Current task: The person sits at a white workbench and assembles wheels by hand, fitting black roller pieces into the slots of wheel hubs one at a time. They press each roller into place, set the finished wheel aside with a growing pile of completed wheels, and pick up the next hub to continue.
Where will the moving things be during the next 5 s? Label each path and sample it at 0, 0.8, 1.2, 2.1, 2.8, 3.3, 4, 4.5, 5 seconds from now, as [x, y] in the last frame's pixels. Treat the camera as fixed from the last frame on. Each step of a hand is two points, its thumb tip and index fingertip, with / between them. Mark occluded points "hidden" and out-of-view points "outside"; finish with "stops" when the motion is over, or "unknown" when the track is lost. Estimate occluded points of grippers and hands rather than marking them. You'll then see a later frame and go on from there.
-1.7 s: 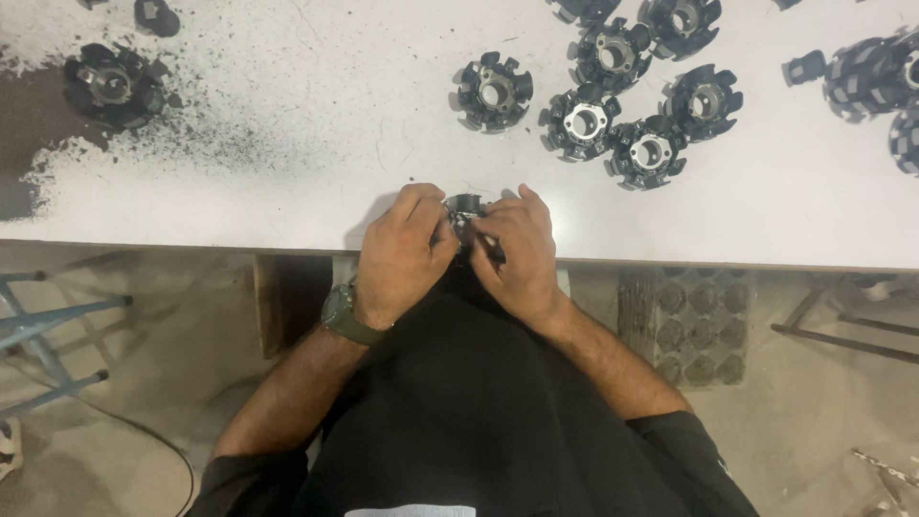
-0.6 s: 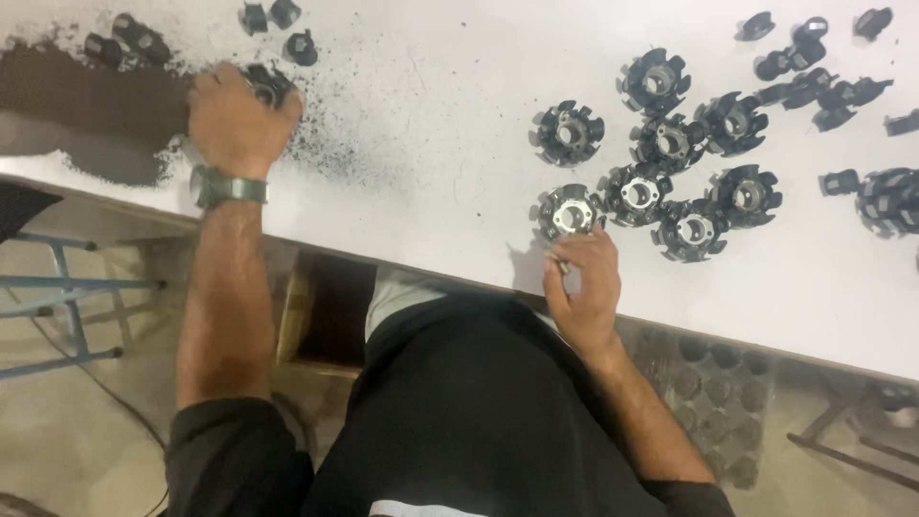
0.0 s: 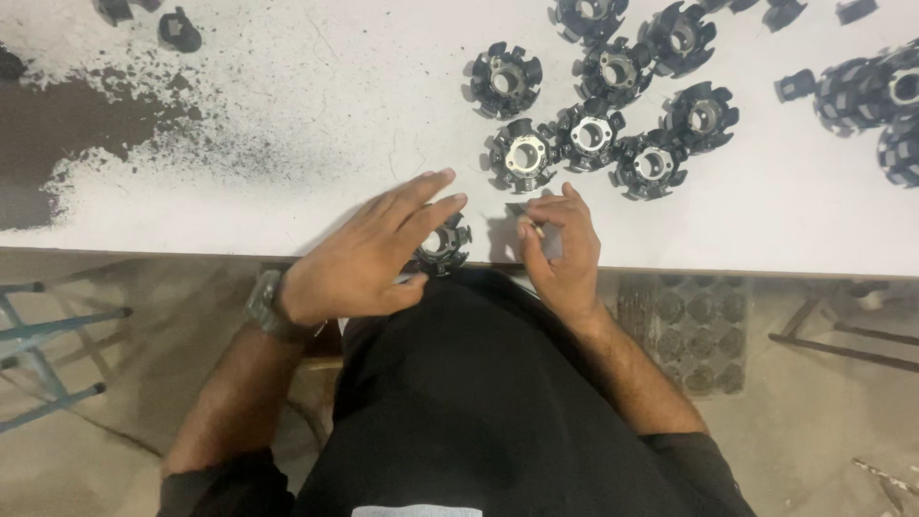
black slotted wheel hub: [435, 241] [434, 234] [434, 234] [437, 237] [440, 240] [440, 242] [445, 242] [442, 242] [462, 212]
small blade tool: [528, 221] [473, 242] [472, 240] [475, 230] [470, 231] [469, 249] [472, 255] [517, 238] [560, 221]
left hand: [422, 272]/[456, 199] [440, 244]/[438, 232] [442, 237]/[433, 233] [427, 227]/[424, 209] [430, 238]/[430, 227] [428, 229]/[426, 222] [429, 238]/[426, 227] [426, 242]/[423, 233] [495, 245]/[481, 163]
right hand: [523, 224]/[531, 213] [465, 245]/[461, 228] [464, 243]/[464, 227] [466, 233]/[469, 220] [464, 234]/[467, 219] [455, 250]/[456, 231] [459, 252]/[460, 239] [454, 250]/[452, 241] [567, 228]/[583, 212]

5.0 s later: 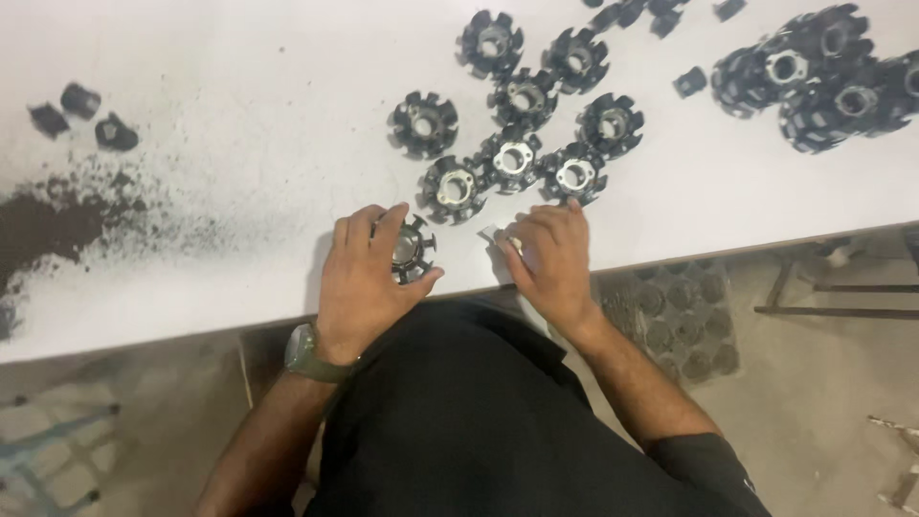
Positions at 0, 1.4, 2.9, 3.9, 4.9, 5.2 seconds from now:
black slotted wheel hub: [491, 45] [491, 45] [594, 198] hidden hidden hidden
small blade tool: [503, 240] [513, 228] hidden [506, 225] [454, 191] [479, 198]
left hand: [442, 274]/[410, 201] [620, 171]/[636, 83] [563, 226]/[602, 171] [347, 100]/[320, 58] [117, 77]/[84, 50] [354, 156]/[349, 127]
right hand: [509, 245]/[519, 228] [696, 97]/[744, 70] [553, 256]/[643, 205] [511, 232]/[516, 208] [464, 208]/[464, 199] [487, 211]/[488, 198]

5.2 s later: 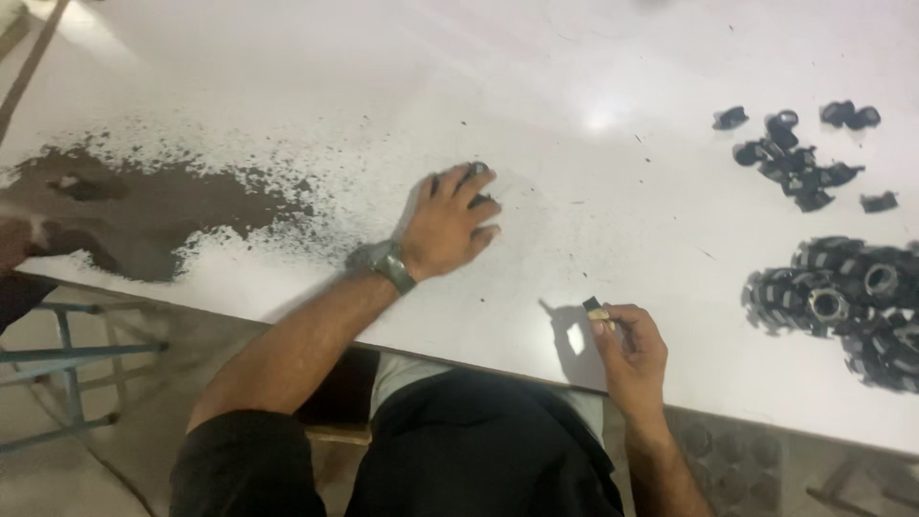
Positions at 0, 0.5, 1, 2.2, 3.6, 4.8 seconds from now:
small blade tool: [596, 312] [621, 343] [579, 355] [582, 342] [541, 383] hidden
small black roller piece: hidden [493, 287] [525, 341] [529, 351] stops
left hand: [494, 234]/[497, 209] [456, 300]/[506, 289] [534, 361]/[518, 330] [518, 367]/[513, 348] [514, 359]/[512, 351] [506, 363]/[510, 334]
right hand: [597, 324]/[601, 313] [614, 353]/[634, 337] [560, 386]/[575, 360] [587, 353]/[595, 342] [532, 377]/[537, 372] [525, 376]/[543, 347]

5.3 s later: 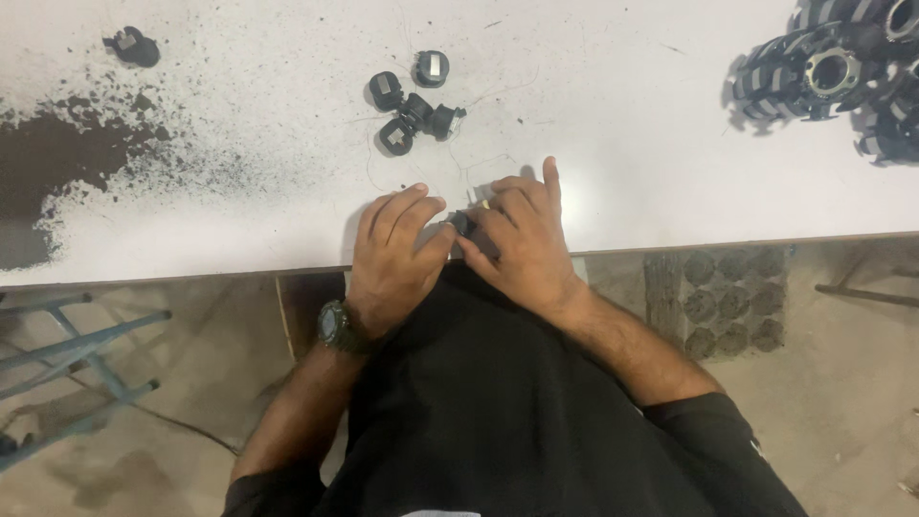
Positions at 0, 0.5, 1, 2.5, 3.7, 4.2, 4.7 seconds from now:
small blade tool: hidden [481, 207] [486, 260] hidden hidden hidden hidden
small black roller piece: [462, 223] [462, 233] [470, 229] [510, 167] stops
small black roller piece: [444, 122] [444, 122] [444, 122] [454, 223] [462, 230] stops
left hand: [444, 239]/[448, 228] [442, 238]/[446, 236] [456, 238]/[456, 235] [437, 238]/[436, 195] [450, 250]/[448, 248] [448, 245]/[448, 242] [445, 246]/[445, 239]
right hand: [465, 247]/[472, 216] [469, 256]/[470, 223] [481, 261]/[486, 248] [453, 247]/[463, 212] [474, 258]/[474, 250] [479, 257]/[478, 253] [474, 252]/[468, 252]

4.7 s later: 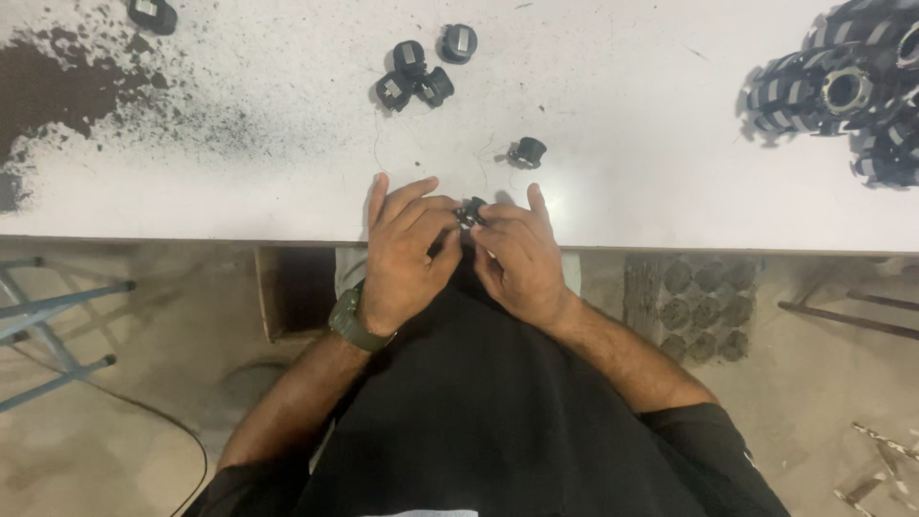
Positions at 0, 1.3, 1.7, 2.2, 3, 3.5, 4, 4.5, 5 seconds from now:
small blade tool: hidden [498, 195] [493, 196] [494, 198] [500, 198] [504, 198] [506, 196] [503, 252] [561, 196]
small black roller piece: [472, 213] [475, 218] [471, 224] [473, 224] [479, 220] [480, 220] [482, 219] [489, 216] [532, 172]
left hand: [454, 231]/[455, 223] [455, 233]/[454, 228] [449, 221]/[449, 215] [449, 219]/[450, 212] [419, 249]/[393, 205] [452, 232]/[456, 223] [457, 223]/[455, 214] [470, 229]/[465, 223] [438, 172]/[421, 148]
right hand: [481, 239]/[477, 238] [472, 237]/[489, 211] [472, 245]/[486, 215] [472, 244]/[487, 213] [476, 239]/[495, 211] [476, 239]/[495, 213] [480, 239]/[495, 209] [494, 248]/[499, 233] [556, 195]/[563, 182]

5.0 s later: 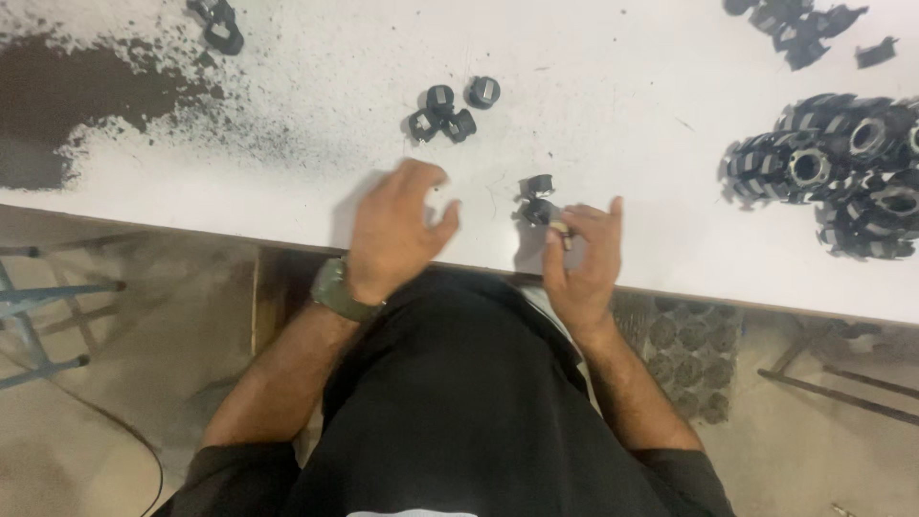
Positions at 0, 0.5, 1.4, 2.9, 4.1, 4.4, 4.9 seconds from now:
small blade tool: [561, 234] [538, 249] hidden [493, 283] [492, 292] hidden hidden
small black roller piece: [537, 211] [560, 206] stops
small black roller piece: [424, 125] [459, 204] [475, 247] stops
left hand: [454, 201]/[442, 178] [450, 219]/[459, 194] [459, 270]/[458, 247] [457, 268]/[457, 262] [458, 268]/[461, 261] [444, 256]/[440, 246] [459, 237]/[455, 233]
right hand: [557, 234]/[564, 222] [532, 263]/[524, 251] [481, 268]/[494, 242] [483, 278]/[484, 266] [483, 273]/[484, 277] [489, 275]/[485, 276] [470, 265]/[485, 241]

